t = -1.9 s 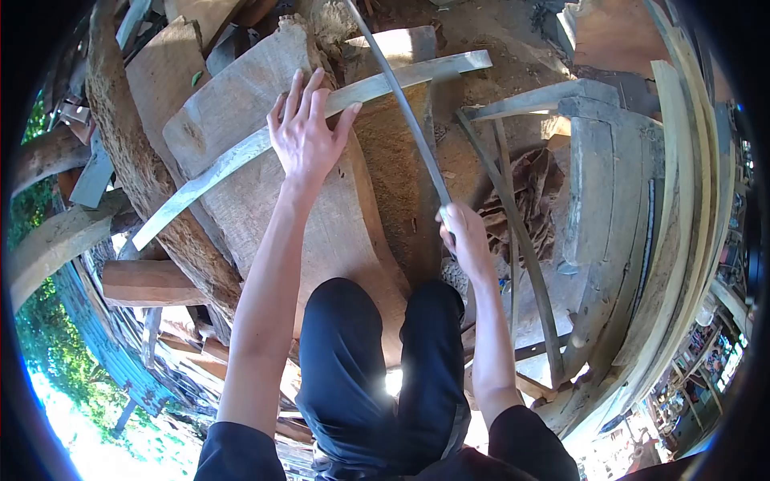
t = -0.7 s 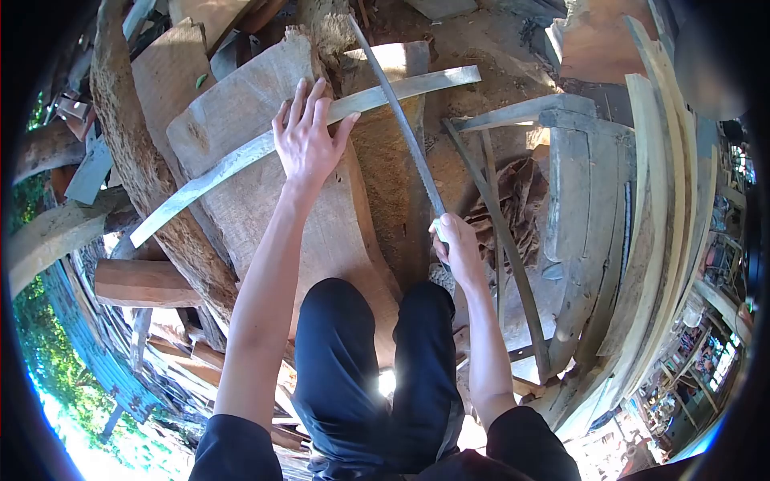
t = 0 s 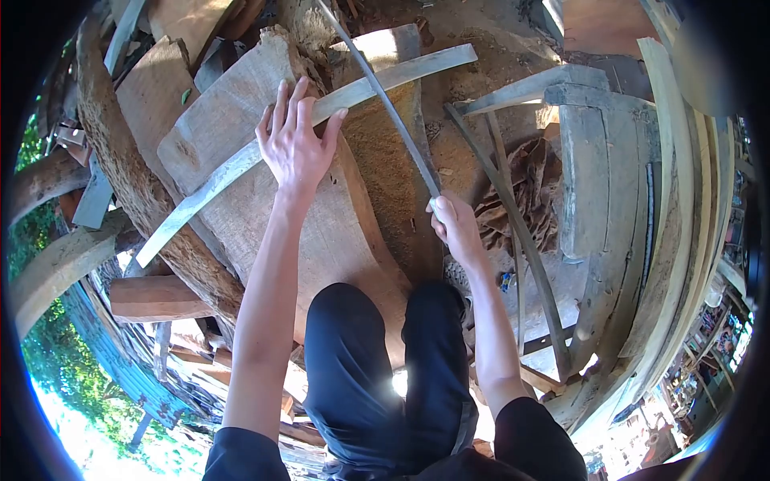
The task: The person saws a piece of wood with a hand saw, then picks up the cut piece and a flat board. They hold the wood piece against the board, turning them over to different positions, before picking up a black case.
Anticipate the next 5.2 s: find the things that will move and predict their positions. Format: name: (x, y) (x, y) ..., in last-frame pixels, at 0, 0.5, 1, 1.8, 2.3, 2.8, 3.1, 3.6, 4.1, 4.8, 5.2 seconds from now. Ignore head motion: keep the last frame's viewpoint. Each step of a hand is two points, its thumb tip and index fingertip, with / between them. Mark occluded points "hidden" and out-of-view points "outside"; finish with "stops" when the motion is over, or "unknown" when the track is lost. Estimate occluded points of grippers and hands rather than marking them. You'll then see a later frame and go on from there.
right hand: (437, 196)/(431, 213) (439, 196)/(434, 214) (429, 182)/(424, 201) (436, 196)/(430, 213) (435, 185)/(431, 206) (433, 184)/(429, 202) (439, 199)/(435, 218) (453, 192)/(445, 216) (443, 192)/(436, 217) (438, 202)/(431, 226) (443, 200)/(439, 225)

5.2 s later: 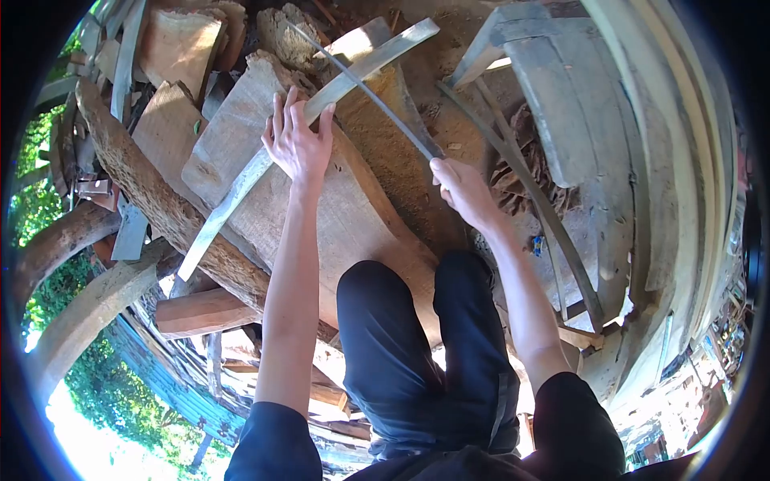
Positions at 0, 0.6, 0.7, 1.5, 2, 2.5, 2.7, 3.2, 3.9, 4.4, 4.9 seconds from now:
hand saw with pale handle: (384, 107) (416, 145) (421, 141) (406, 138) (402, 135) (406, 137) (407, 143) (408, 137) (404, 133) (403, 129) (402, 126)
left hand: (329, 105)/(305, 103) (355, 141)/(333, 132) (354, 145)/(331, 136) (359, 150)/(340, 128) (329, 153)/(290, 128) (346, 160)/(319, 145) (344, 160)/(321, 145) (344, 160)/(325, 149) (339, 156)/(320, 146) (343, 161)/(325, 150) (333, 154)/(320, 144)
right hand: (433, 162)/(440, 189) (470, 203)/(474, 222) (472, 201)/(476, 220) (464, 205)/(469, 229) (460, 203)/(467, 227) (469, 208)/(470, 201) (463, 205)/(467, 203) (470, 203)/(477, 227) (466, 197)/(467, 233) (469, 195)/(476, 225) (468, 191)/(470, 210)

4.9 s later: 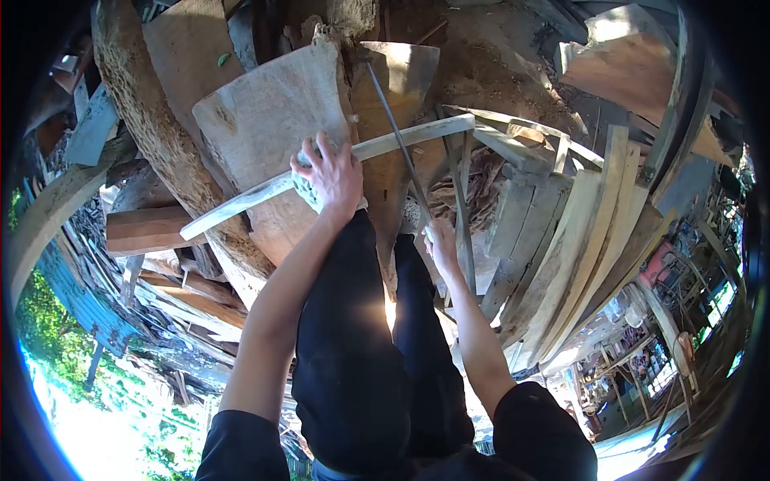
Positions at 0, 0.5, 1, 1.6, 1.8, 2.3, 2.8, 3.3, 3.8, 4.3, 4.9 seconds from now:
hand saw with pale handle: (404, 152) (402, 156) (399, 175) (404, 153) (401, 151) (403, 160) (401, 157) (400, 156) (400, 152) (410, 175) (409, 167)
right hand: (428, 221)/(423, 233) (421, 219)/(417, 227) (415, 230)/(411, 237) (419, 205)/(413, 215) (418, 202)/(411, 210) (418, 212)/(411, 221) (415, 208)/(410, 217) (413, 209)/(407, 219) (413, 206)/(407, 217) (428, 229)/(424, 240) (423, 216)/(420, 230)

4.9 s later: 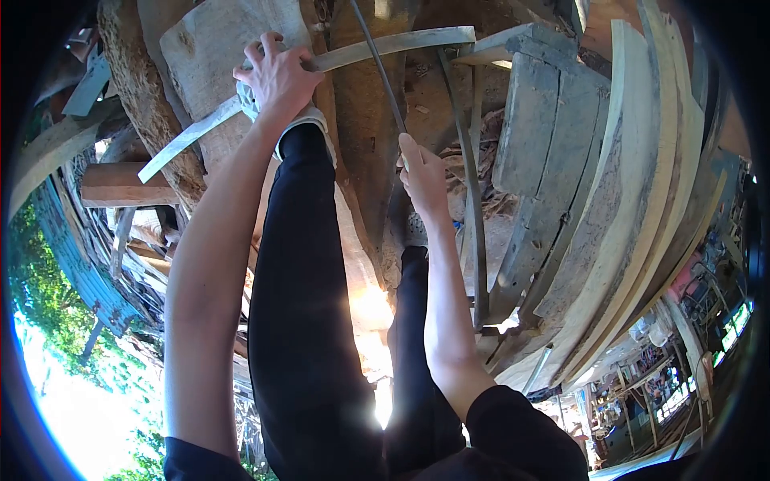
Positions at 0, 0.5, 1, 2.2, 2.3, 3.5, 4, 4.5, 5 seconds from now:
hand saw with pale handle: (383, 75) (386, 82) (383, 73) (391, 109) (390, 105) (395, 123) (396, 109) (383, 78) (378, 72)
right hand: (404, 140)/(403, 167) (414, 147)/(399, 166) (410, 136)/(407, 165) (414, 200)/(412, 217) (413, 189)/(411, 208) (416, 210)/(414, 228) (421, 191)/(419, 219) (414, 160)/(413, 195) (408, 141)/(405, 182)

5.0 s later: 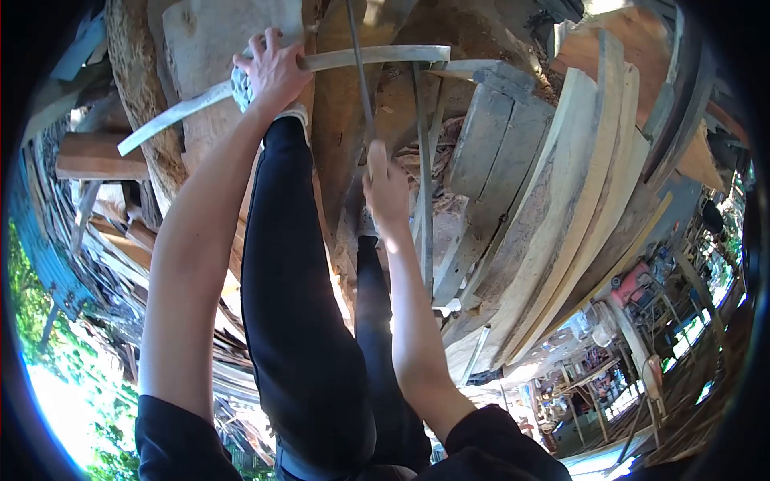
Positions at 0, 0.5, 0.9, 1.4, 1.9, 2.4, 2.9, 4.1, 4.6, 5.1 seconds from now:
hand saw with pale handle: (362, 82) (366, 105) (362, 65) (374, 145) (361, 60) (380, 138) (374, 146) (376, 142) (372, 135) (370, 141)
right hand: (378, 144)/(371, 177) (373, 171)/(367, 205) (375, 120)/(369, 158) (385, 225)/(375, 243) (372, 116)/(366, 153) (399, 223)/(394, 249) (387, 237)/(379, 255) (390, 228)/(382, 246) (382, 221)/(375, 243) (379, 227)/(373, 246)

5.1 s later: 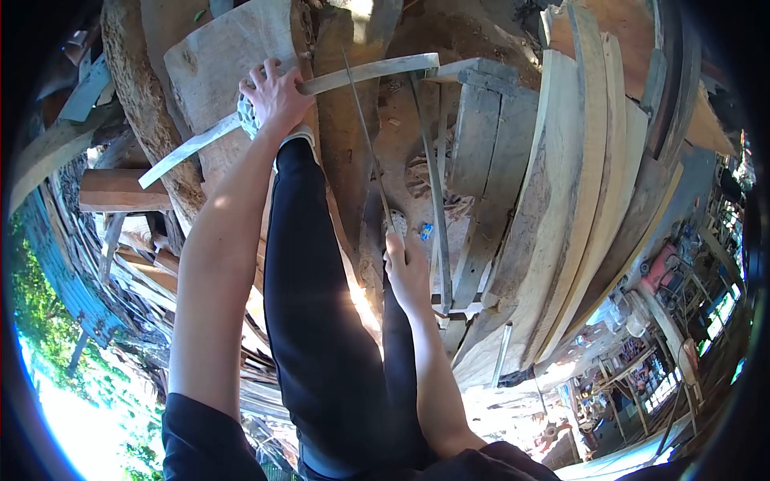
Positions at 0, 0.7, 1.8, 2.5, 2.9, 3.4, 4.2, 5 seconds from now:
hand saw with pale handle: (372, 154) (371, 149) (365, 115) (379, 159) (368, 122) (372, 134) (360, 96) (364, 109)
right hand: (388, 234)/(387, 254) (388, 234)/(383, 248) (381, 171)/(384, 199) (399, 238)/(398, 258) (384, 180)/(390, 205) (389, 203)/(391, 225) (371, 149)/(377, 175) (377, 155)/(380, 183)

